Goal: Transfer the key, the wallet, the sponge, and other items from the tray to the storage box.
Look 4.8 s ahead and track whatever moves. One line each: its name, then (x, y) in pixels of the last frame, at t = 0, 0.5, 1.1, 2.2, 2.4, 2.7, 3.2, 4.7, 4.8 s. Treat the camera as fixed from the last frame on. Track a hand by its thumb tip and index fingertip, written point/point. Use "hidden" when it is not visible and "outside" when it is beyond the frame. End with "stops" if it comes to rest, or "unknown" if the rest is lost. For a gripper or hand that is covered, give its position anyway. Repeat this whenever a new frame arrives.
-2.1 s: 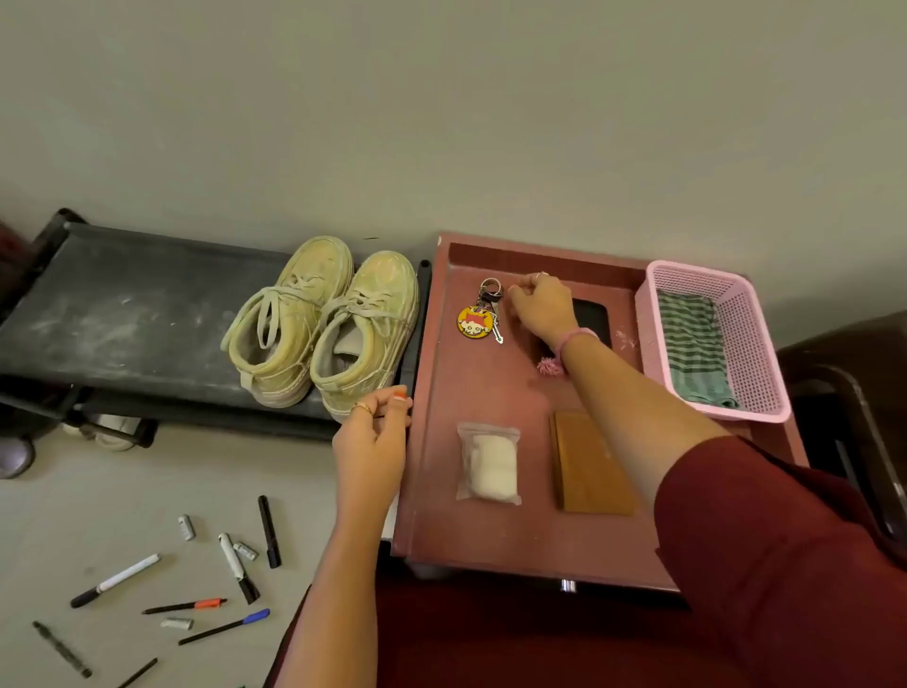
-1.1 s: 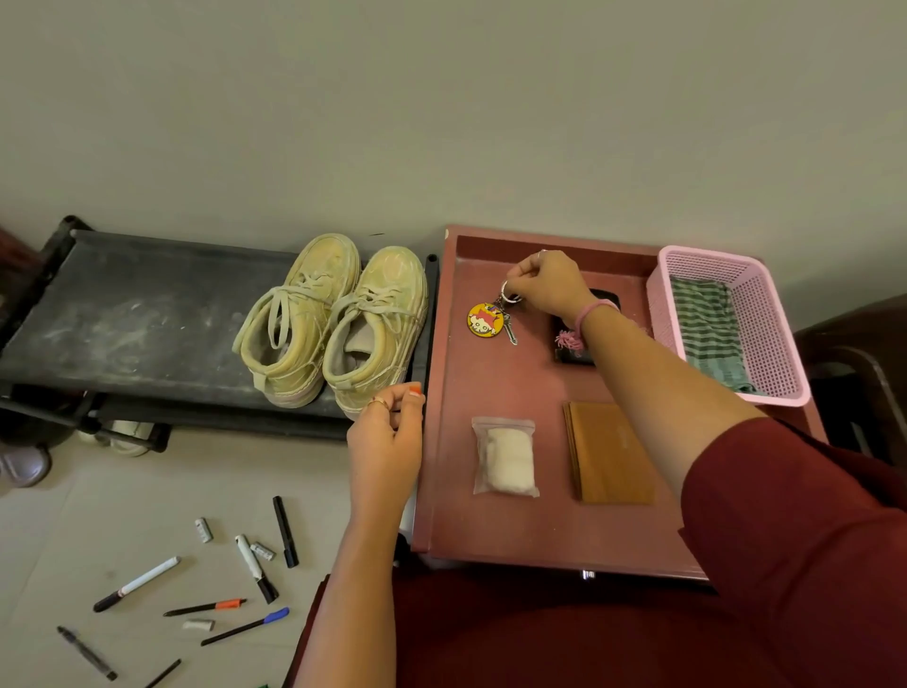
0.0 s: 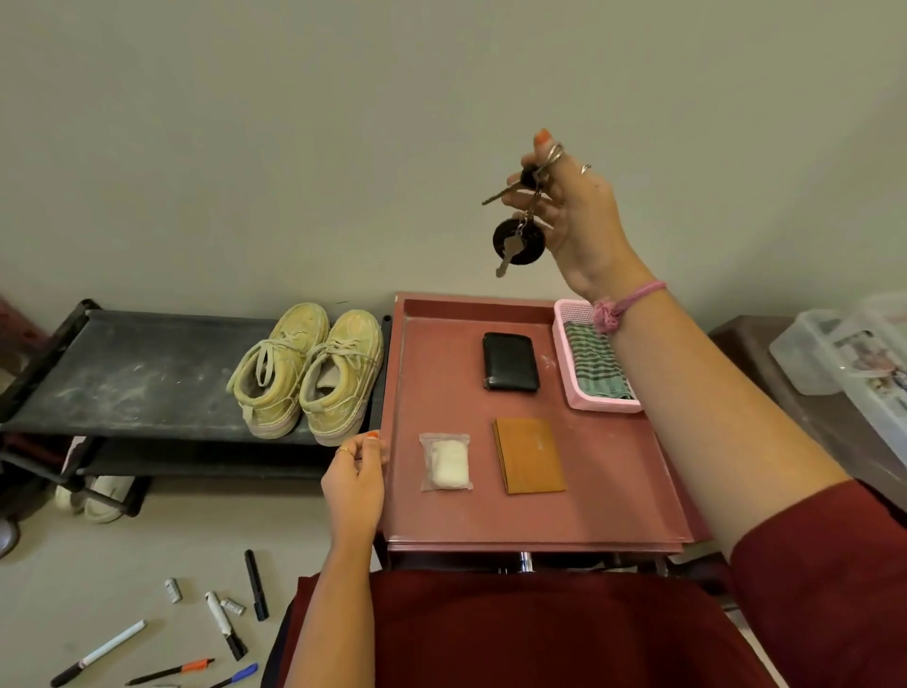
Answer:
key with yellow cartoon keychain: (523, 213) (562, 218) (583, 207) (696, 168) (729, 163) (805, 140) outside (799, 367) (799, 367)
left hand: (369, 437)/(381, 435) (374, 453)/(388, 455) (388, 454)/(399, 453) (411, 454)/(425, 453) (421, 451)/(434, 454) (448, 447)/(463, 448) (543, 456)/(553, 457) (606, 470)/(615, 475) (605, 469)/(613, 473)
right hand: (538, 141)/(525, 164) (568, 162)/(557, 154) (606, 164)/(608, 154) (736, 97)/(740, 108) (766, 75)/(766, 105) (903, 46)/(876, 74) outside (852, 332)/(847, 351) (854, 331)/(847, 352)

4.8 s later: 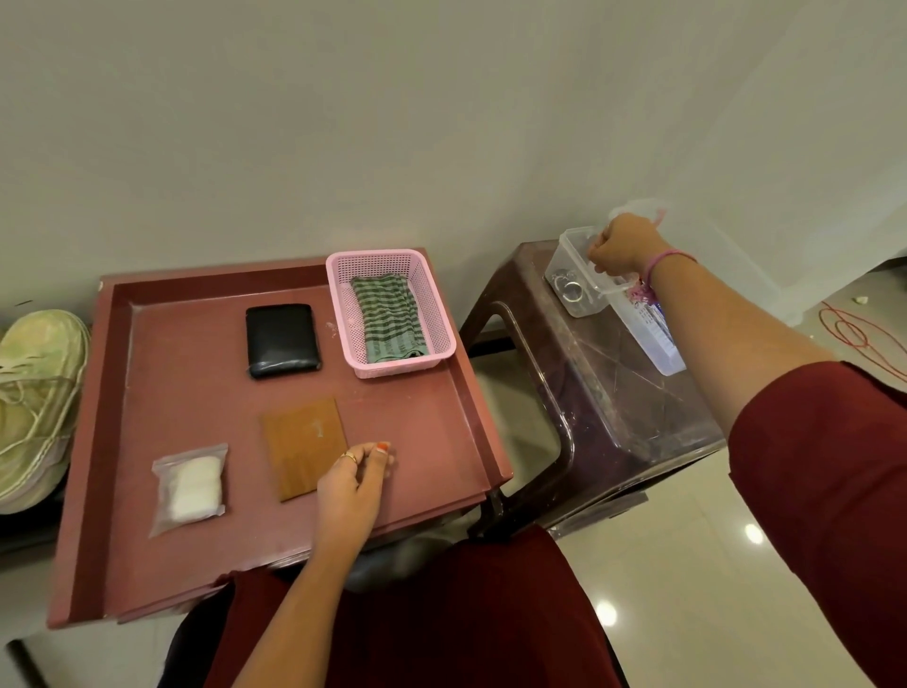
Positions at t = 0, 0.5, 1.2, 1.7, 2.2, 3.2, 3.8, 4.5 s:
black wallet: (282, 339) (282, 339) (282, 339) (282, 339) (275, 338) (382, 438) (408, 432) (607, 347)
tan brown wallet: (303, 445) (303, 445) (303, 445) (303, 445) (303, 445) (307, 442) (337, 431) (548, 329)
left hand: (378, 447)/(390, 448) (351, 449)/(365, 450) (137, 522)/(144, 511) (138, 484)/(153, 478) (145, 468)/(154, 465) (312, 464)/(251, 470) (352, 453)/(363, 436) (605, 348)/(602, 345)
right hand: (602, 246)/(600, 268) (617, 241)/(605, 240) (399, 357)/(392, 354) (285, 356)/(306, 356) (252, 351)/(303, 341) (397, 444)/(397, 448) (432, 435)/(427, 437) (662, 357)/(653, 342)

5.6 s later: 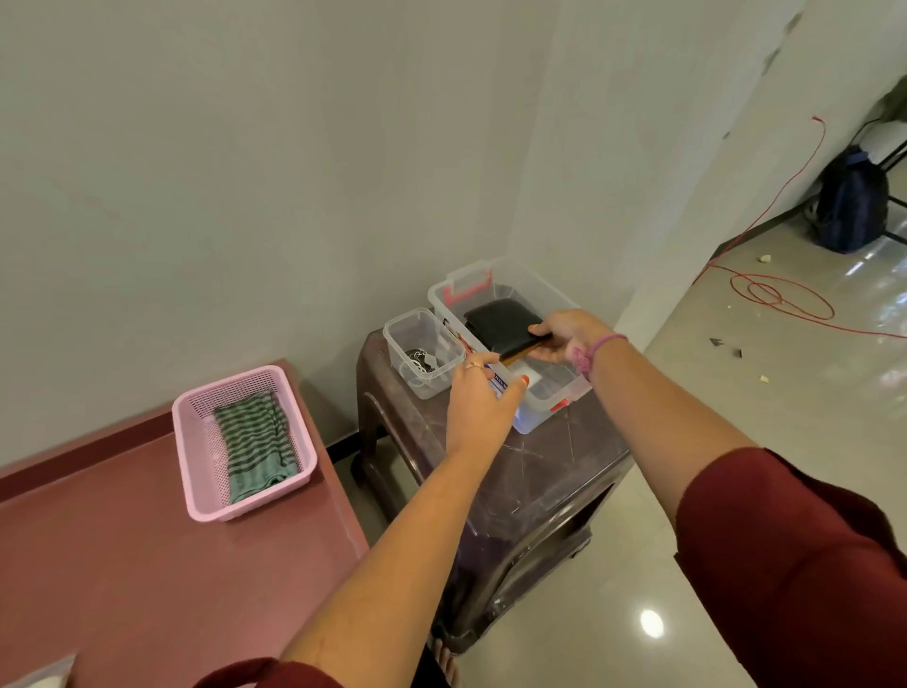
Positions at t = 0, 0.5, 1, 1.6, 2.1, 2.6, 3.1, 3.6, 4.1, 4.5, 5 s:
white sponge in plastic wrapper: (45, 677) (45, 677) (45, 677) (45, 677) (45, 677) (45, 677) outside (75, 667) (302, 514) (531, 378) (569, 342)
left hand: (522, 374)/(494, 354) (521, 372)/(481, 351) (520, 371)/(479, 352) (422, 439)/(431, 432) outside outside outside outside outside (272, 619)/(290, 607) (462, 446)/(463, 432)

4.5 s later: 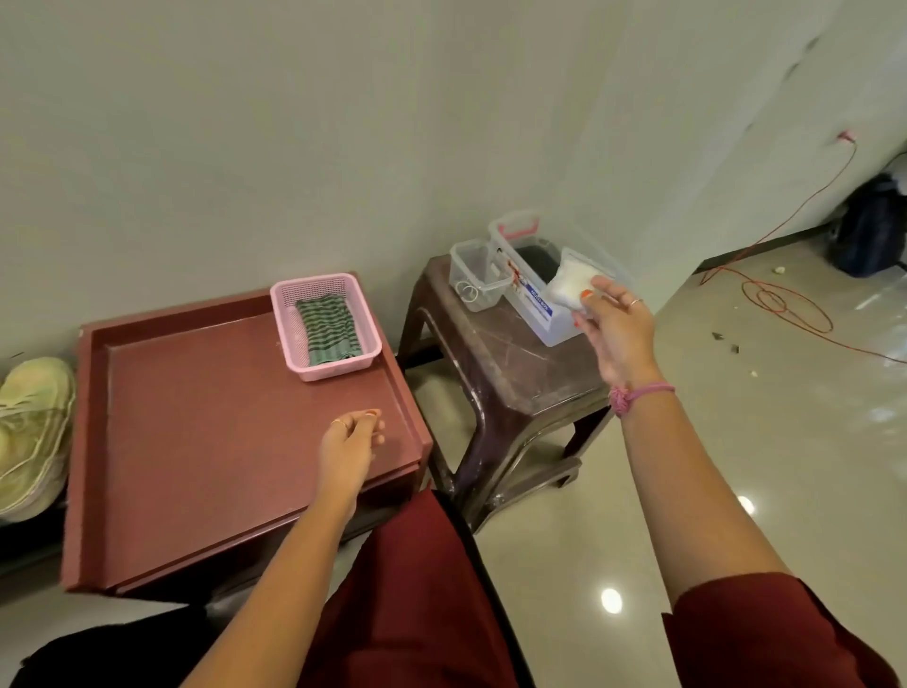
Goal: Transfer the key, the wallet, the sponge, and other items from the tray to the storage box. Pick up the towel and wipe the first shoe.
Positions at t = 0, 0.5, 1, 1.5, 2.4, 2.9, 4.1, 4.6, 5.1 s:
white sponge in plastic wrapper: (574, 281) (600, 274) (573, 300) (575, 305) (575, 302) (575, 302) hidden hidden hidden
left hand: (369, 419)/(382, 414) (513, 329)/(513, 323) (569, 317)/(557, 288) (562, 322)/(554, 290) (555, 317)/(555, 290) (512, 333)/(510, 327) (145, 466)/(161, 457) (142, 451)/(160, 443) (146, 449)/(163, 441)
right hand: (582, 297)/(589, 284) (622, 274)/(617, 276) (579, 286)/(587, 289) (582, 291)/(580, 297) (603, 258)/(592, 259) (590, 286)/(584, 280) (352, 361)/(353, 353) (330, 330)/(336, 337) (323, 325)/(339, 326)

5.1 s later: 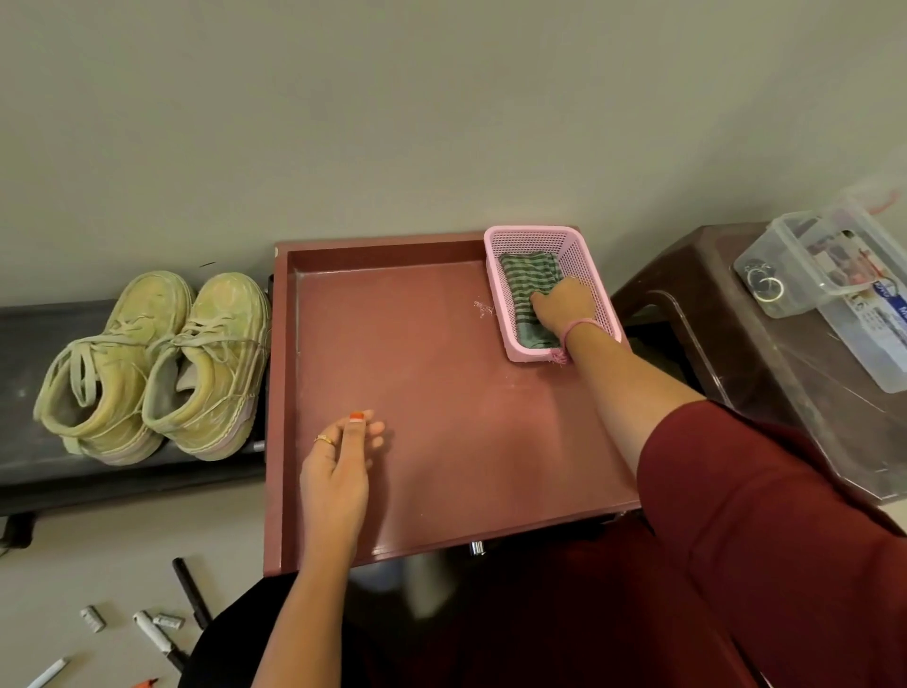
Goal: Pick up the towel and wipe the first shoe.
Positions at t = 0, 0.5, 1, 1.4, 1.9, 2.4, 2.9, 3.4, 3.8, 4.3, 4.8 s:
green striped towel: (531, 294) (533, 291) (565, 256) (577, 326) (494, 511) (472, 501) (446, 487) (457, 498) (498, 522) (604, 556) (611, 571)
pale yellow sneaker: (210, 366) (210, 366) (210, 366) (210, 366) (210, 366) (210, 366) (211, 364) (205, 368) (151, 378) (346, 548) (448, 573)
left hand: (352, 420)/(371, 415) (352, 419)/(371, 415) (344, 431)/(364, 425) (296, 501)/(321, 488) (190, 586)/(194, 551) (187, 526)/(140, 433) (197, 467)/(168, 401) (194, 462)/(164, 387) (178, 477)/(110, 361) outside/(312, 526) outside/(454, 533)
right hand: (537, 293)/(551, 296) (525, 303)/(537, 297) (584, 228)/(567, 236) (615, 295)/(658, 249) (521, 512)/(555, 426) (485, 494)/(515, 427) (456, 476)/(478, 423) (472, 486)/(495, 433) (523, 513)/(548, 449) (646, 565)/(677, 484) (646, 580)/(680, 498)

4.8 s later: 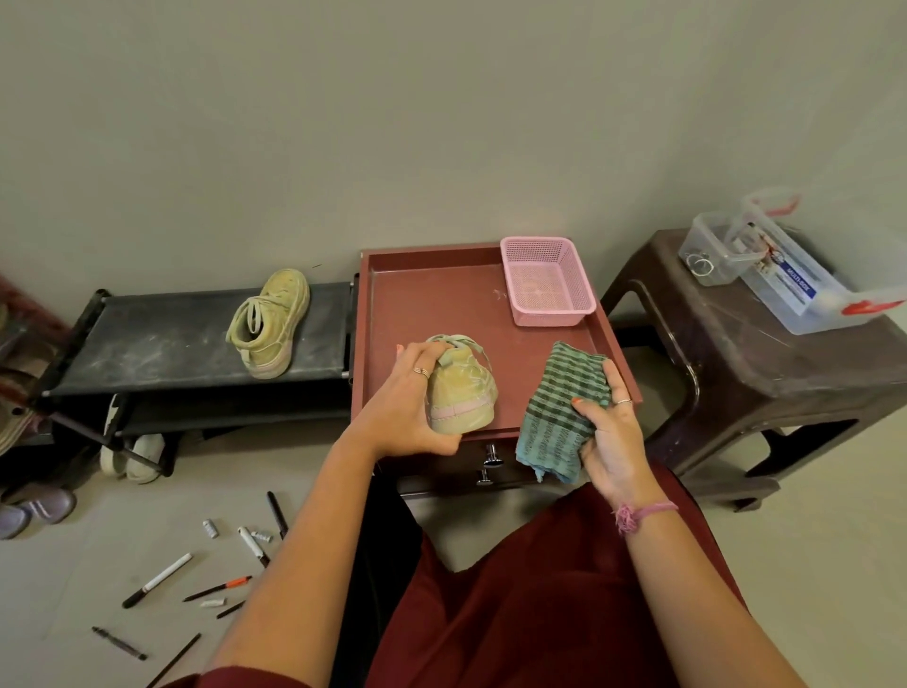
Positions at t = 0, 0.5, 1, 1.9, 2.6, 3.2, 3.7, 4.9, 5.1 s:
green striped towel: (561, 411) (539, 399) (530, 375) (525, 306) (459, 353) (474, 366) (478, 368) (466, 355) (462, 351)
pale yellow sneaker: (458, 383) (460, 356) (479, 351) (475, 350) (481, 328) (490, 334) (494, 334) (482, 324) (477, 320)
left hand: (459, 443)/(460, 351) (470, 403)/(443, 308) (478, 397)/(461, 313) (476, 394)/(462, 315) (483, 394)/(465, 318) (494, 393)/(478, 321) (498, 386)/(482, 324) (496, 393)/(470, 326) (491, 396)/(464, 327)
right hand: (575, 402)/(601, 363) (550, 376)/(554, 361) (524, 343)/(522, 336) (523, 320)/(528, 292) (483, 381)/(469, 345) (501, 399)/(490, 357) (503, 412)/(492, 364) (496, 370)/(490, 335) (484, 383)/(479, 336)

